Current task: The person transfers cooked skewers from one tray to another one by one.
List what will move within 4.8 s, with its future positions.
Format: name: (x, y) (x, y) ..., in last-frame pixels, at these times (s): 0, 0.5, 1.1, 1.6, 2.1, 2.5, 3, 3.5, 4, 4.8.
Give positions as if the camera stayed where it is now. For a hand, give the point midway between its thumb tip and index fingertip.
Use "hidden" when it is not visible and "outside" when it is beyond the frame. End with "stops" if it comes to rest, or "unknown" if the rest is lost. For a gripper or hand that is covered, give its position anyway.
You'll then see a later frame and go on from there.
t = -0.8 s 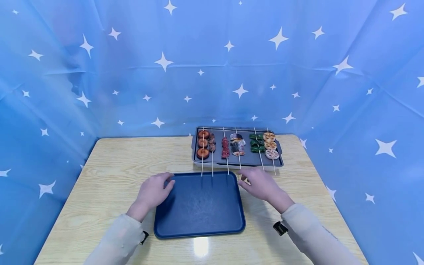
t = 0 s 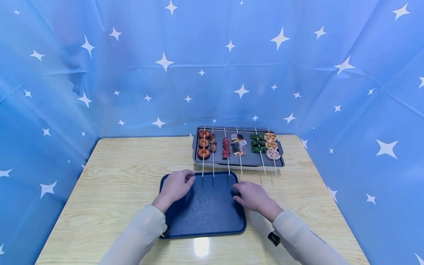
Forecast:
orange-brown mushroom skewer: (204, 144) (204, 144) (204, 144) (204, 144) (204, 145) (204, 144) (200, 137) (184, 137) (167, 142) (165, 172)
left hand: (200, 176) (205, 174) (208, 173) (209, 171) (210, 171) (210, 172) (206, 168) (192, 171) (177, 175) (169, 212)

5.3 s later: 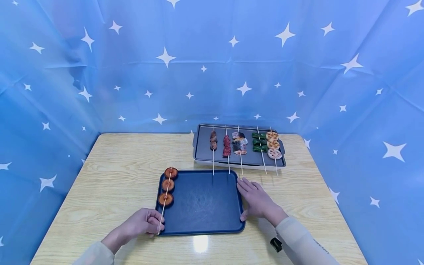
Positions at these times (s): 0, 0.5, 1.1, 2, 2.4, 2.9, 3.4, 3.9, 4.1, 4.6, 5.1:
left hand: (168, 227) (166, 229) (165, 225) (165, 219) (159, 195) (175, 174) (192, 172) (205, 171) (209, 171) (215, 172) (221, 170)

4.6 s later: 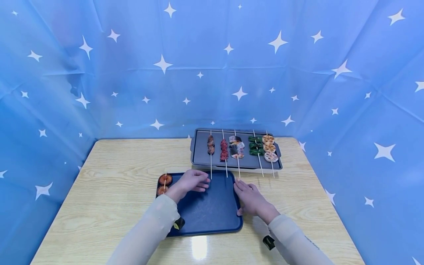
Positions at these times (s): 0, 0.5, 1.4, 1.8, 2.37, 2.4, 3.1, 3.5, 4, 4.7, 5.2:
brown meat skewer: (211, 146) (211, 146) (211, 145) (210, 142) (210, 138) (209, 138) (203, 137) (197, 140) (183, 145) (177, 168) (178, 182)
left hand: (213, 176) (218, 174) (218, 172) (218, 171) (216, 168) (216, 168) (208, 171) (201, 175) (188, 181) (182, 206) (182, 221)

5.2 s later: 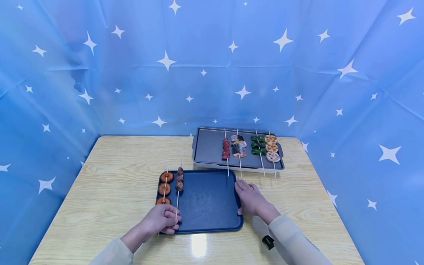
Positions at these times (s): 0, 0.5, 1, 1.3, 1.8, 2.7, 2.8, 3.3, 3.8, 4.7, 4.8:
left hand: (183, 219) (182, 222) (184, 220) (182, 222) (181, 222) (180, 219) (179, 215) (180, 194) (192, 183) (222, 175) (224, 174)

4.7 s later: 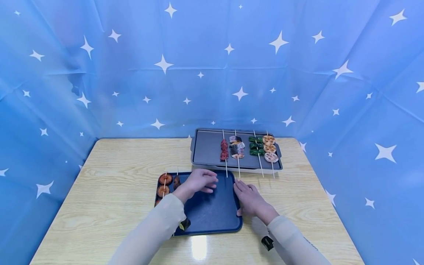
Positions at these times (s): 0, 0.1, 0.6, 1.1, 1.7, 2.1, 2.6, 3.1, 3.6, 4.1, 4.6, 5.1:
red meat skewer: (224, 151) (224, 151) (224, 151) (223, 151) (223, 149) (222, 146) (217, 147) (210, 146) (194, 149) (181, 159) (182, 175) (186, 188)
left hand: (221, 176) (223, 176) (231, 172) (232, 171) (231, 169) (232, 169) (225, 171) (217, 171) (201, 176) (187, 185) (187, 203) (191, 216)

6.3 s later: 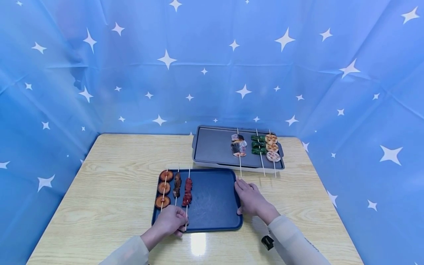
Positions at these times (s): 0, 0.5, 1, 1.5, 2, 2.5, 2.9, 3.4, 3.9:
left hand: (193, 222) (192, 223) (189, 219) (178, 200) (156, 185) (156, 193) (158, 194) (159, 194) (160, 191)

